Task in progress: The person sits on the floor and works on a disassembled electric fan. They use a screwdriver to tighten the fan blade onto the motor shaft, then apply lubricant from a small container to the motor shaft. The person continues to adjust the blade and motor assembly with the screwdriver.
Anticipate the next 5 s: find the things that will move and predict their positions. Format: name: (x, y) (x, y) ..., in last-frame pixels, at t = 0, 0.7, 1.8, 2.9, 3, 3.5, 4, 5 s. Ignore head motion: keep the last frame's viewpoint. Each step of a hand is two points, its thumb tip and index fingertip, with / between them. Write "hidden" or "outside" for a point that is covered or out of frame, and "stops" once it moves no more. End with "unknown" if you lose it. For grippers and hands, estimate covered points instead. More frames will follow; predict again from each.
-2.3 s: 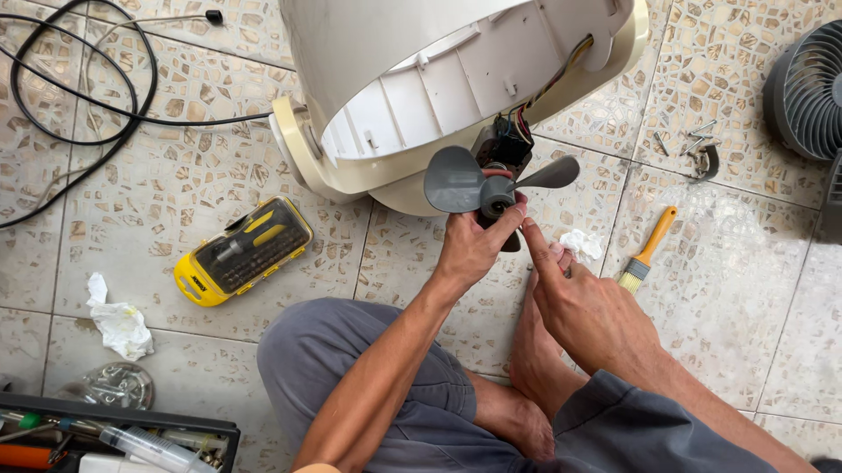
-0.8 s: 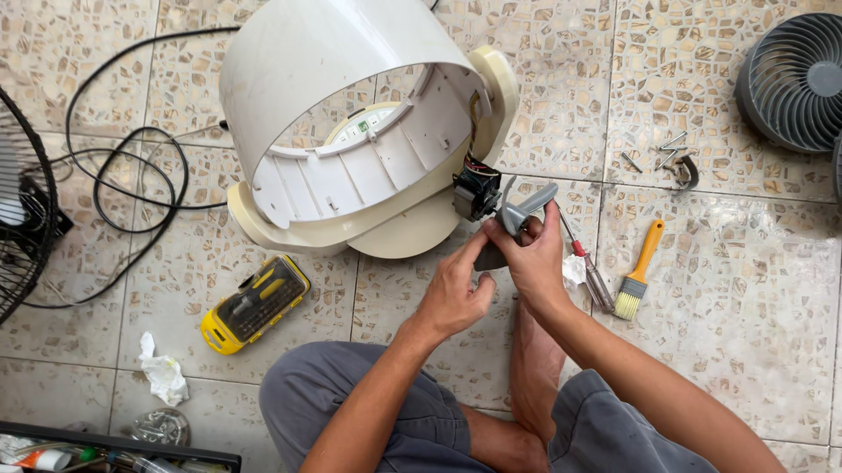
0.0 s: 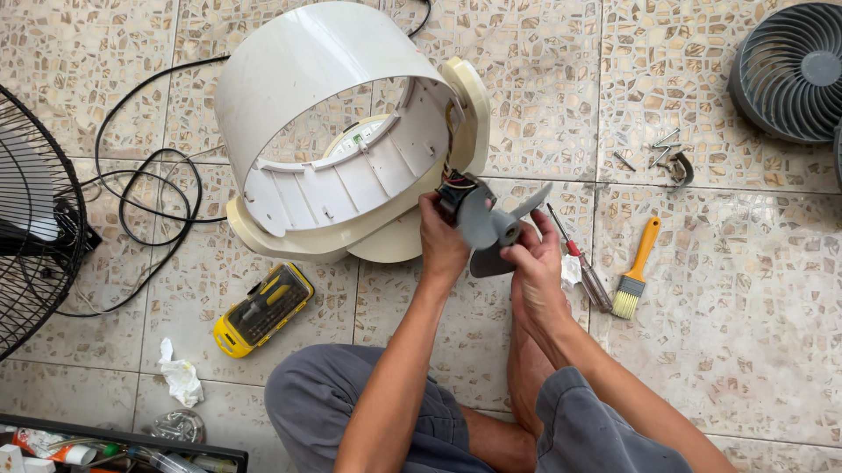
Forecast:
gray plastic fan blade: (504, 229) (487, 253) (484, 267) (535, 222) (530, 220) (524, 236) (572, 230) (557, 203)
small black and silver fan motor: (459, 197) (471, 206) (468, 217) (476, 219) (474, 218) (467, 220) (483, 241) (488, 197)
white and cream fan housing: (349, 134) (349, 134) (349, 134) (349, 134) (349, 134) (337, 116) (334, 131) (343, 90)
left hand: (487, 205)/(452, 194) (502, 211)/(472, 196) (485, 236)/(473, 209) (496, 234)/(500, 209) (499, 233)/(499, 208) (494, 242)/(493, 221) (504, 244)/(506, 217) (495, 216)/(506, 187)
right hand: (505, 248)/(526, 210) (473, 252)/(492, 240) (476, 263)/(486, 251) (524, 219)/(515, 219) (517, 222)/(512, 221) (506, 261)/(500, 235) (567, 256)/(533, 254) (545, 224)/(544, 204)

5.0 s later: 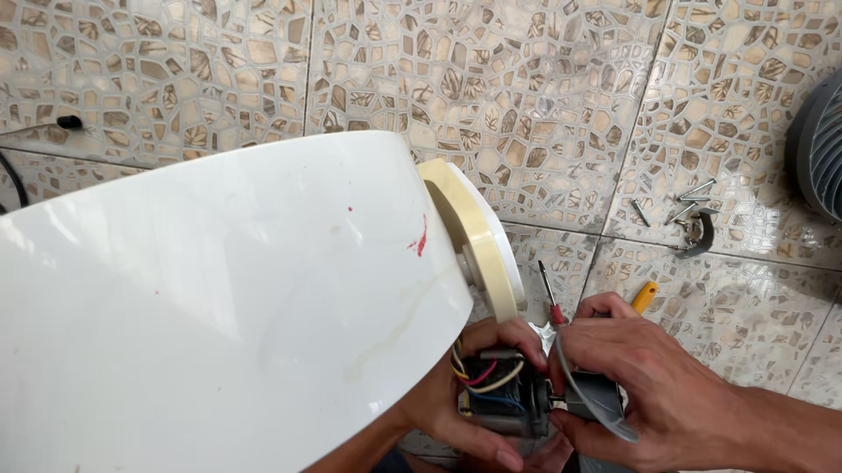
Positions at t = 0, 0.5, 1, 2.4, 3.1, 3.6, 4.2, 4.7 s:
gray plastic fan blade: (592, 394) (599, 389) (597, 417) (587, 428) (576, 417) (581, 407) (581, 410) (584, 392)
small black and silver fan motor: (503, 394) (509, 377) (508, 407) (498, 397) (493, 388) (493, 386) (494, 394) (503, 395)
white and cream fan housing: (250, 309) (267, 294) (285, 287) (271, 301) (238, 290) (233, 287) (242, 282) (231, 280)
left hand: (516, 465)/(528, 371) (537, 432)/(545, 355) (536, 472)/(533, 387) (519, 453)/(527, 361) (511, 444)/(517, 347) (507, 441)/(521, 345) (507, 452)/(522, 370) (472, 424)/(523, 333)
right hand: (570, 424)/(574, 393) (581, 425)/(576, 389) (590, 449)/(571, 407) (583, 456)/(579, 402) (550, 439)/(567, 397) (550, 432)/(565, 399) (549, 437)/(557, 406) (561, 411)/(557, 388)

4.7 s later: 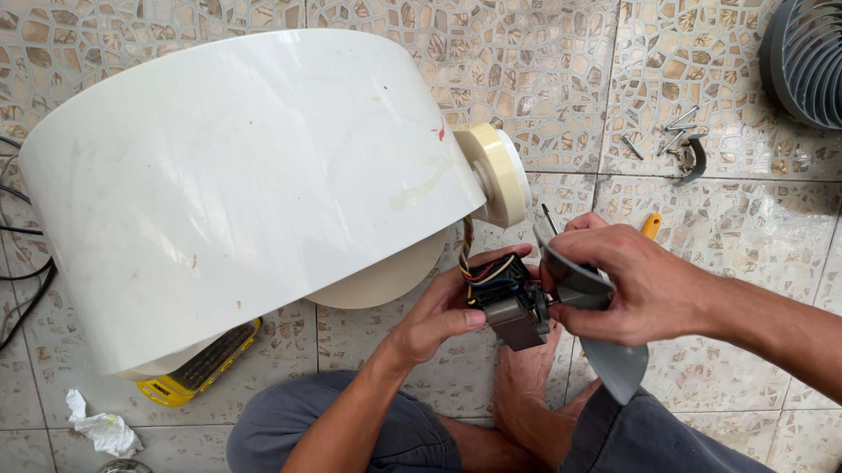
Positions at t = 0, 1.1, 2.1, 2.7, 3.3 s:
gray plastic fan blade: (585, 296) (540, 266) (539, 268) (528, 252) (539, 272)
small black and silver fan motor: (509, 302) (479, 297) (473, 294) (479, 293) (474, 286)
white and cream fan housing: (259, 200) (282, 196) (270, 198) (266, 195) (257, 204)
red-collared screwdriver: (550, 221) (550, 221) (550, 221) (550, 221) (606, 285)
left hand: (483, 327)/(522, 248) (478, 314)/(491, 261) (460, 304)/(504, 280) (474, 309)/(504, 270) (492, 311)/(483, 248)
right hand: (567, 317)/(560, 295) (583, 260)/(550, 232) (549, 291)/(539, 262) (573, 260)/(563, 242) (588, 304)/(602, 288)

